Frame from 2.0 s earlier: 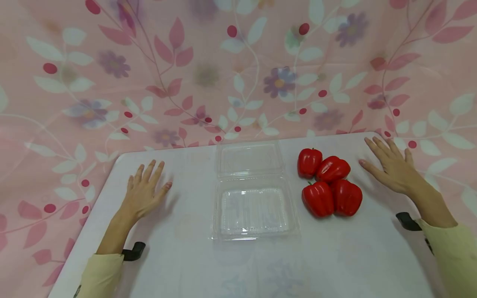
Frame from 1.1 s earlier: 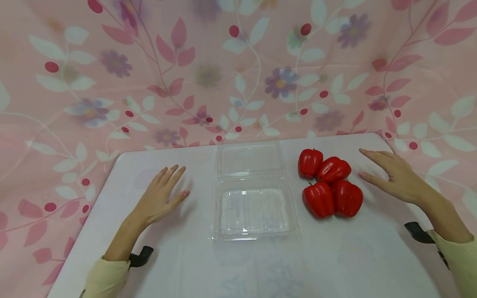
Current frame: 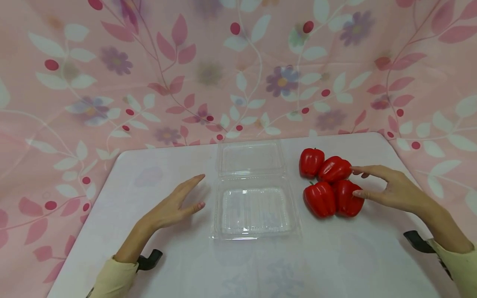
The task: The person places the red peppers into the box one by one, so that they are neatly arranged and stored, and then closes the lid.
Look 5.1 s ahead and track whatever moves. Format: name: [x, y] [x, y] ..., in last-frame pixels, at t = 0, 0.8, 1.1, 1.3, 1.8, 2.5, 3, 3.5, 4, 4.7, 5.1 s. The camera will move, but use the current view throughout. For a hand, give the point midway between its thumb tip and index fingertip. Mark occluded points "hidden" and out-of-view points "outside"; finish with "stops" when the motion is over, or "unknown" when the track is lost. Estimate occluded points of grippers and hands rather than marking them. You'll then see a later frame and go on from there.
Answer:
left hand: [201, 191] [210, 200] [211, 203] stops
right hand: [354, 183] [351, 192] [350, 195] [350, 195] [350, 195] [350, 196] [350, 196] [351, 198] [352, 202] [357, 200] [361, 194]

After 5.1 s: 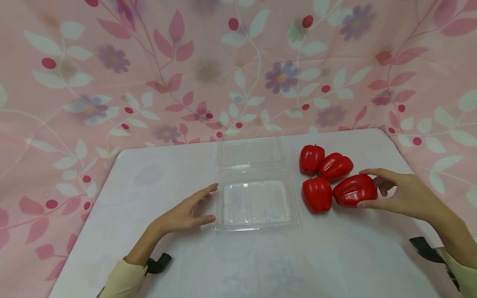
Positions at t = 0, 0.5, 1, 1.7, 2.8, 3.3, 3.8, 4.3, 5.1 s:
red bell pepper: [356, 190] [345, 185] [329, 183] [302, 185] [275, 189] [261, 196] [251, 200] [245, 205] [240, 209]
right hand: [362, 191] [352, 186] [337, 183] [310, 184] [279, 188] [264, 195] [254, 200] [248, 206] [241, 210]

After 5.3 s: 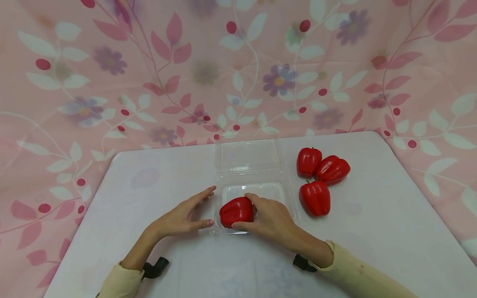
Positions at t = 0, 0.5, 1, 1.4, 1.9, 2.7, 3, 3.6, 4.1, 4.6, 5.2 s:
right hand: [238, 214] [239, 213] [250, 210] [263, 203] [279, 196] [299, 193] [307, 190] [314, 191] [316, 193] stops

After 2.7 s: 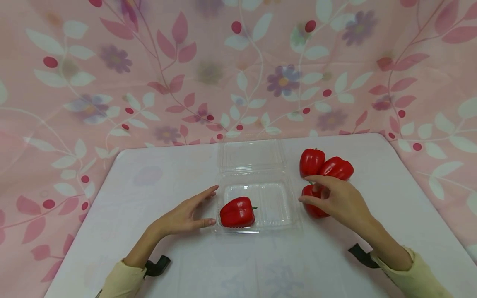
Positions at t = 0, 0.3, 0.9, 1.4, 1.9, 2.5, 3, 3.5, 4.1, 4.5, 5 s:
red bell pepper: [314, 202] [314, 202] [314, 202] [314, 202] [319, 200] [319, 201] [320, 203] [321, 202] [325, 195] [326, 190] [317, 186]
right hand: [302, 194] [310, 191] [317, 192] [319, 194] [322, 195] [320, 196] [321, 204] [323, 204] [330, 199] [331, 193] [321, 189]

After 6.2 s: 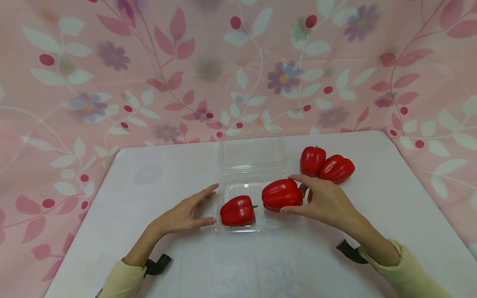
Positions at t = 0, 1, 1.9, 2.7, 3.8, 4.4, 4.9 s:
red bell pepper: [282, 195] [276, 203] [275, 208] stops
right hand: [286, 197] [279, 205] [278, 211] [278, 210] [305, 191] [319, 182] [327, 177]

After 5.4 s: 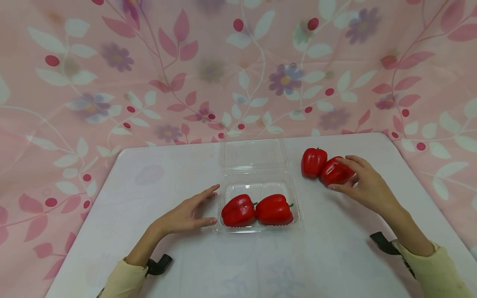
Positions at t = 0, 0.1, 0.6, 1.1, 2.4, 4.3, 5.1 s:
red bell pepper: [337, 171] [337, 171] [337, 171] [338, 171] [344, 173] [328, 168] [299, 169]
right hand: [334, 176] [335, 177] [337, 180] [341, 179] [348, 175] [329, 169] [302, 170]

